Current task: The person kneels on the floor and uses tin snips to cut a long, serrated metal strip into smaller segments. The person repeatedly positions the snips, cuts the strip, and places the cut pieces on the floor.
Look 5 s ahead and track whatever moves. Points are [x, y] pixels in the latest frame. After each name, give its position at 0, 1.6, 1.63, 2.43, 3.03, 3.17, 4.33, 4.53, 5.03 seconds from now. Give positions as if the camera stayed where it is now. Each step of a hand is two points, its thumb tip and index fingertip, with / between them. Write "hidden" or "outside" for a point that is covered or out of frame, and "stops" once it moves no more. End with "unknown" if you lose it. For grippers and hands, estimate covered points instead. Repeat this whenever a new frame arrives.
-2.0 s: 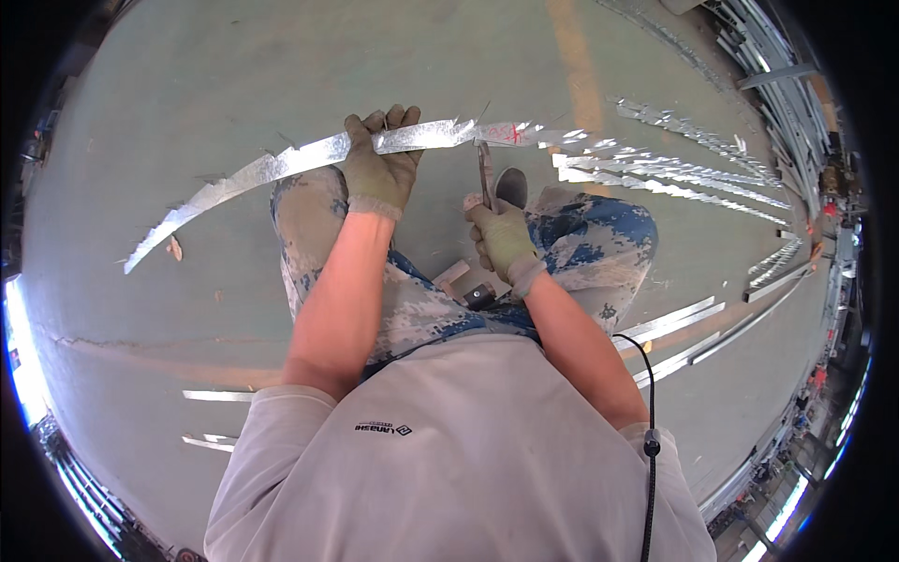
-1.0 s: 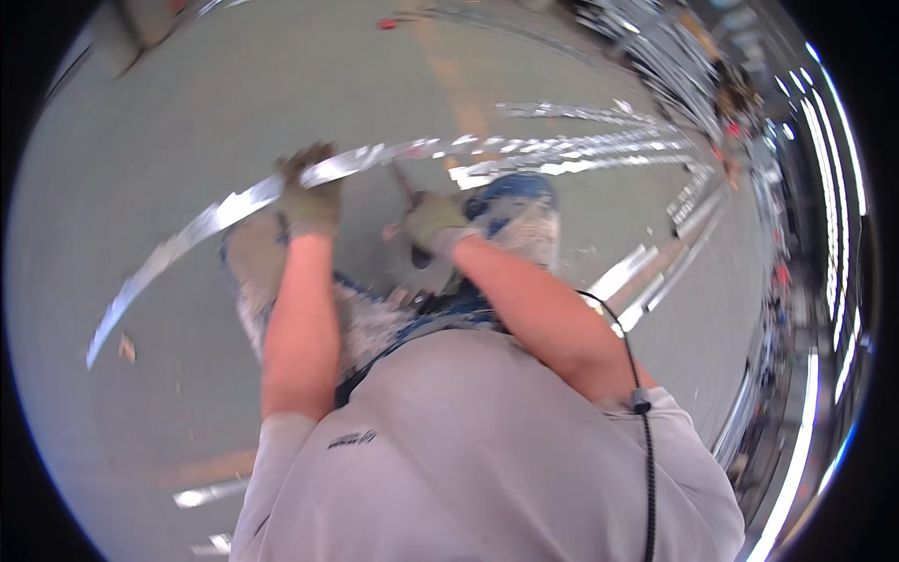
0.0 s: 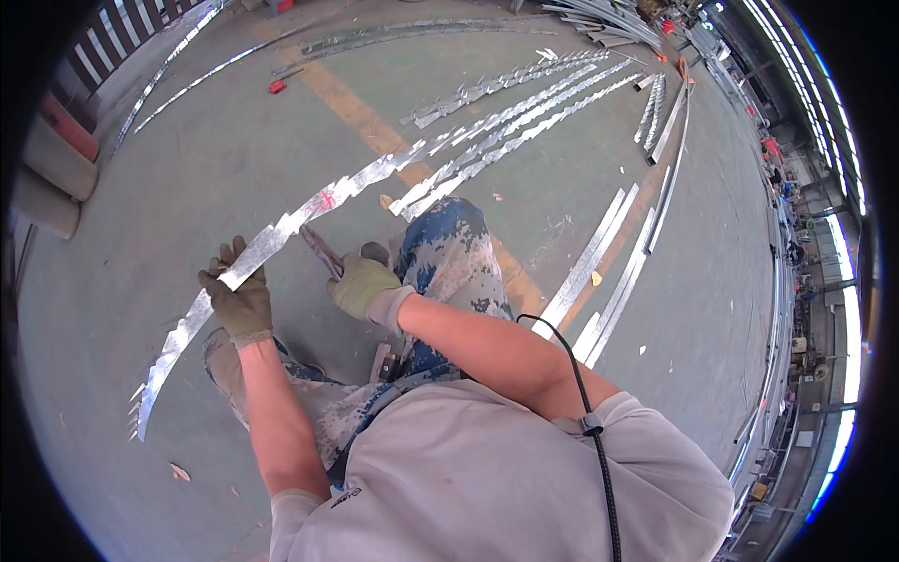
long serrated metal strip: [313, 208] [337, 213] stops
metal tin snips: [327, 256] [331, 294] [330, 294] [319, 285] [318, 288] [317, 287] [323, 289] [323, 286] [316, 282]
left hand: [199, 274]/[217, 269] [248, 258]/[274, 236] [248, 259]/[273, 237] [249, 261]/[273, 242] [248, 264]/[269, 248] [250, 263]/[269, 248] [250, 261]/[269, 246] stops
right hand: [333, 281]/[350, 272] [330, 307]/[337, 314] [328, 309]/[334, 314] [318, 302]/[331, 312] [319, 304]/[335, 320] [318, 305]/[333, 317] [323, 304]/[322, 317] [322, 302]/[324, 312] [317, 308]/[323, 311]

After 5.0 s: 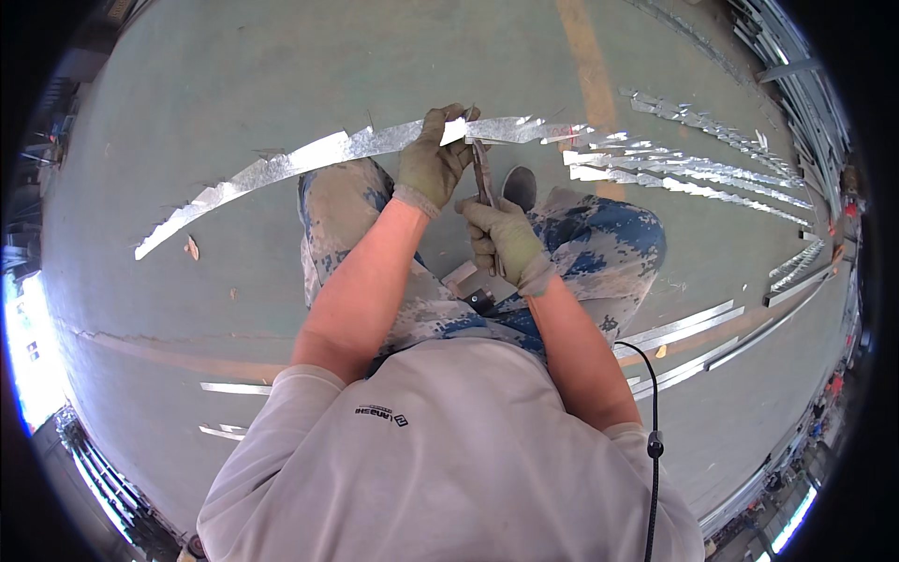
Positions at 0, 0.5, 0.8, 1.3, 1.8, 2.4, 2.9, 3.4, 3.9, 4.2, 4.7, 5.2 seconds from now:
long serrated metal strip: [541, 132] [540, 131] [552, 134] [519, 119] [539, 123] [520, 115] [560, 115] [584, 132] [577, 137] [575, 136] [553, 134] [548, 134]
metal tin snips: [483, 180] [500, 169] [511, 160] [480, 156] [474, 163] [465, 166] [508, 152] [520, 176] [511, 204] [488, 202] [453, 185] [449, 181]
left hand: [432, 109]/[455, 109] [448, 106]/[468, 108] [457, 103]/[477, 103] [393, 100]/[405, 93] [376, 99]/[387, 86] [351, 102]/[360, 84] [412, 87]/[425, 68] [443, 106]/[455, 89] [437, 113]/[450, 97] [428, 113]/[450, 101] [372, 116]/[408, 103] [379, 121]/[412, 105]
right hand: [467, 205]/[468, 211] [496, 197]/[514, 191] [509, 194]/[529, 183] [481, 207]/[486, 151] [473, 216]/[483, 177] [467, 221]/[477, 197] [510, 191]/[517, 179] [502, 219]/[519, 205] [501, 215]/[494, 222] [479, 214]/[476, 219] [446, 206]/[448, 216] [443, 199]/[444, 208]

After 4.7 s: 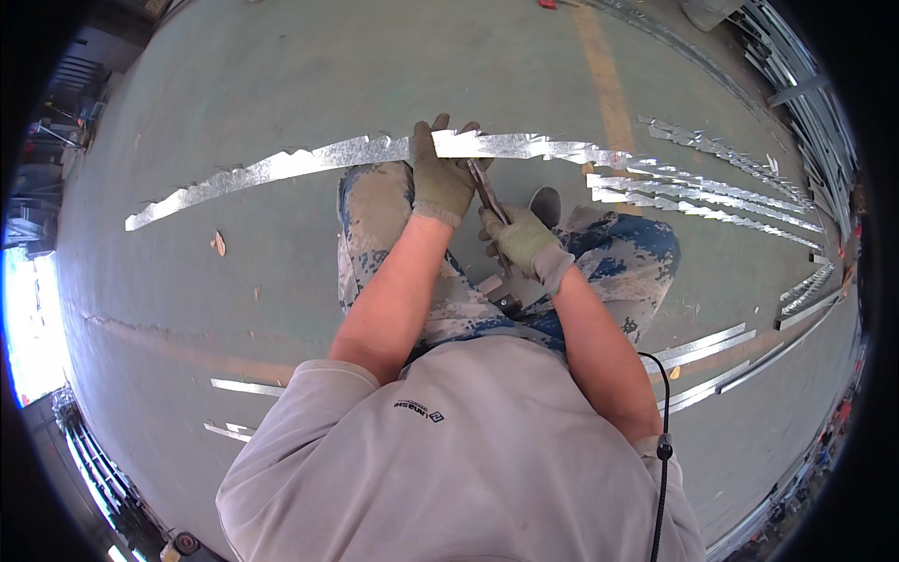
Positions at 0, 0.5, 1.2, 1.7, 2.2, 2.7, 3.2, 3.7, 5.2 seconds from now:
metal tin snips: [487, 194] [484, 191] [477, 192] [477, 191] [487, 194] [489, 188] [502, 184] [509, 177] [501, 215]
left hand: [418, 125]/[450, 117] [424, 130]/[454, 119] [418, 132]/[449, 124] [421, 130]/[448, 124] [424, 130]/[451, 123] [425, 127]/[452, 121] [438, 125]/[459, 120] [448, 119]/[464, 115] [424, 127]/[430, 116]
right hand: [481, 212]/[481, 224] [479, 206]/[478, 217] [473, 205]/[465, 225] [483, 204]/[460, 222] [478, 206]/[472, 219] [479, 207]/[476, 215] [492, 210]/[498, 210] [511, 204]/[528, 197] [491, 232]/[486, 227]

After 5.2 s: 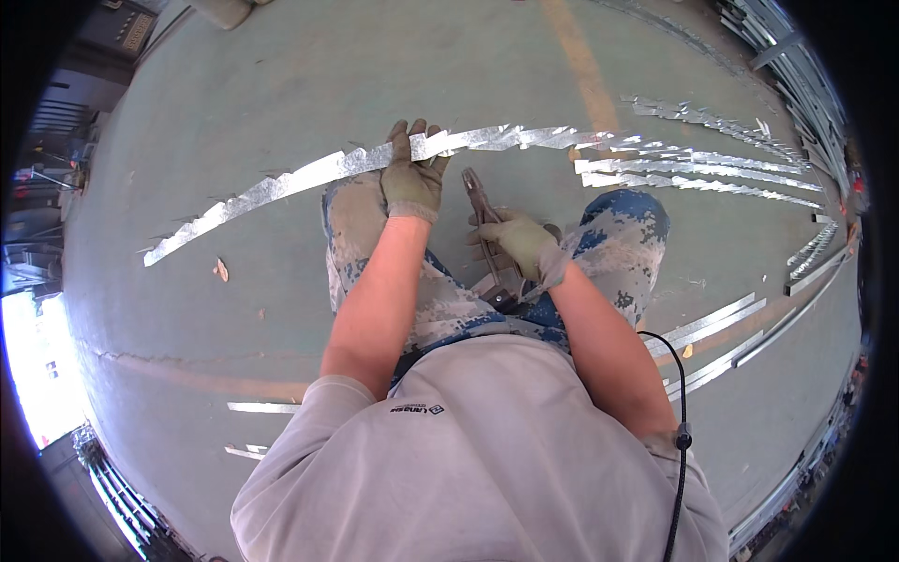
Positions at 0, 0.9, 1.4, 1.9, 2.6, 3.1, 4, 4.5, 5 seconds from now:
long serrated metal strip: [553, 138] [544, 139] [546, 137] [551, 140] [561, 136] [566, 108] [624, 134] [614, 146] [580, 147]
metal tin snips: [483, 211] [472, 186] [471, 181] [468, 189] [465, 194] [466, 172] [574, 173] [578, 176] [561, 177]
left hand: [396, 134]/[403, 122] [389, 139]/[394, 128] [393, 138]/[397, 128] [393, 137]/[399, 127] [394, 127]/[401, 120] [383, 103]/[392, 83] [519, 105]/[520, 98] [504, 136]/[511, 128] [483, 149]/[485, 133]
right hand: [474, 229]/[471, 225] [484, 195]/[455, 208] [461, 196]/[444, 201] [460, 190]/[440, 204] [467, 202]/[442, 208] [461, 192]/[436, 201] [565, 176]/[543, 173] [574, 177]/[551, 171] [551, 182]/[534, 181]

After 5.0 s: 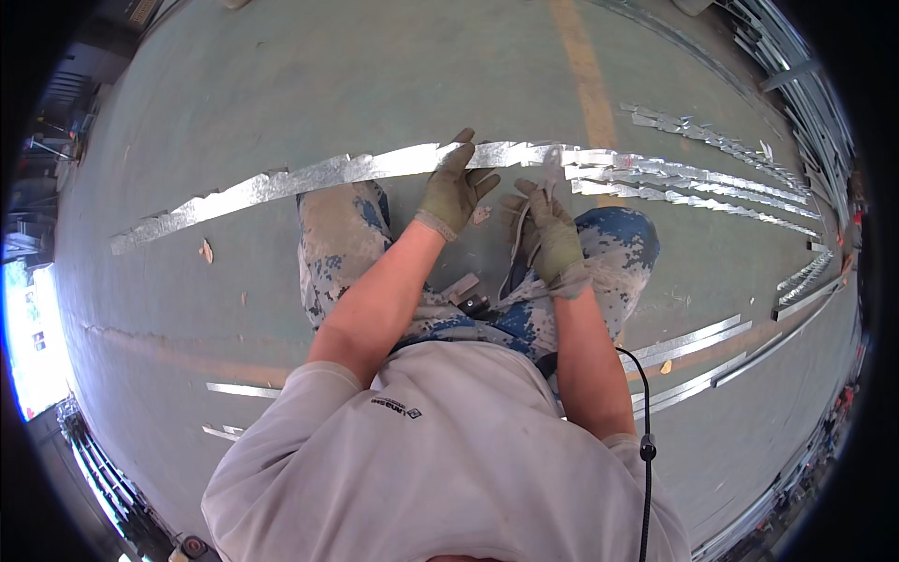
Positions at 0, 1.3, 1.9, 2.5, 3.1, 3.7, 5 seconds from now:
long serrated metal strip: [569, 156] [555, 155] [553, 155] [549, 153] [554, 153] [554, 154] [562, 145]
metal tin snips: [545, 185] [467, 197] [465, 203] [466, 205] [463, 205] [467, 202] [476, 183]
left hand: [468, 150]/[472, 134] [412, 139]/[442, 136] [409, 139]/[443, 138] [405, 138]/[438, 140] [408, 137]/[439, 139] [409, 136]/[439, 136] [426, 127]/[447, 127]
right hand: [534, 190]/[517, 187] [460, 217]/[462, 214] [457, 219]/[458, 237] [453, 223]/[458, 240] [458, 218]/[438, 238] [458, 215]/[452, 227] [482, 211]/[491, 194]

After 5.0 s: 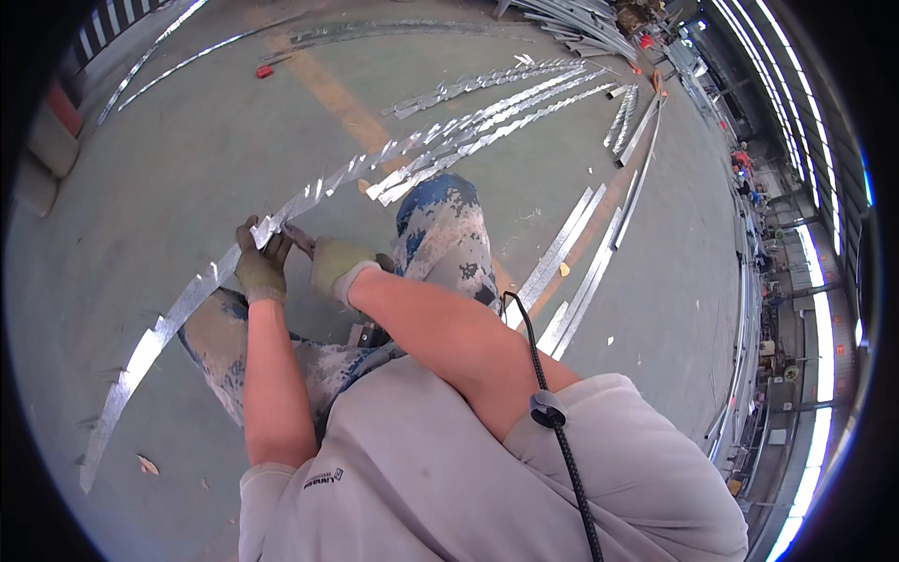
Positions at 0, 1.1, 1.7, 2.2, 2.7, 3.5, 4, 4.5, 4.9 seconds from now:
long serrated metal strip: [351, 169] [349, 176] [353, 176] [352, 177] [351, 179] [353, 178] [382, 154] [385, 131] [387, 127]
metal tin snips: [305, 243] [310, 245] [311, 246] [304, 244] [303, 250] [333, 236] [347, 214] [352, 187] [360, 190]
left hand: [241, 224]/[258, 215] [241, 228]/[254, 219] [240, 228]/[254, 221] [241, 226]/[252, 220] [239, 229]/[250, 223] [208, 257]/[207, 245] [182, 268]/[175, 247] [185, 211]/[187, 191] [219, 179]/[219, 169]
right hand: [323, 261]/[321, 245] [326, 267]/[330, 249] [325, 263]/[331, 256] [326, 262]/[326, 254] [325, 269]/[328, 258] [321, 244]/[315, 253] [332, 215]/[321, 219] [340, 188]/[325, 190] [349, 191]/[335, 192]

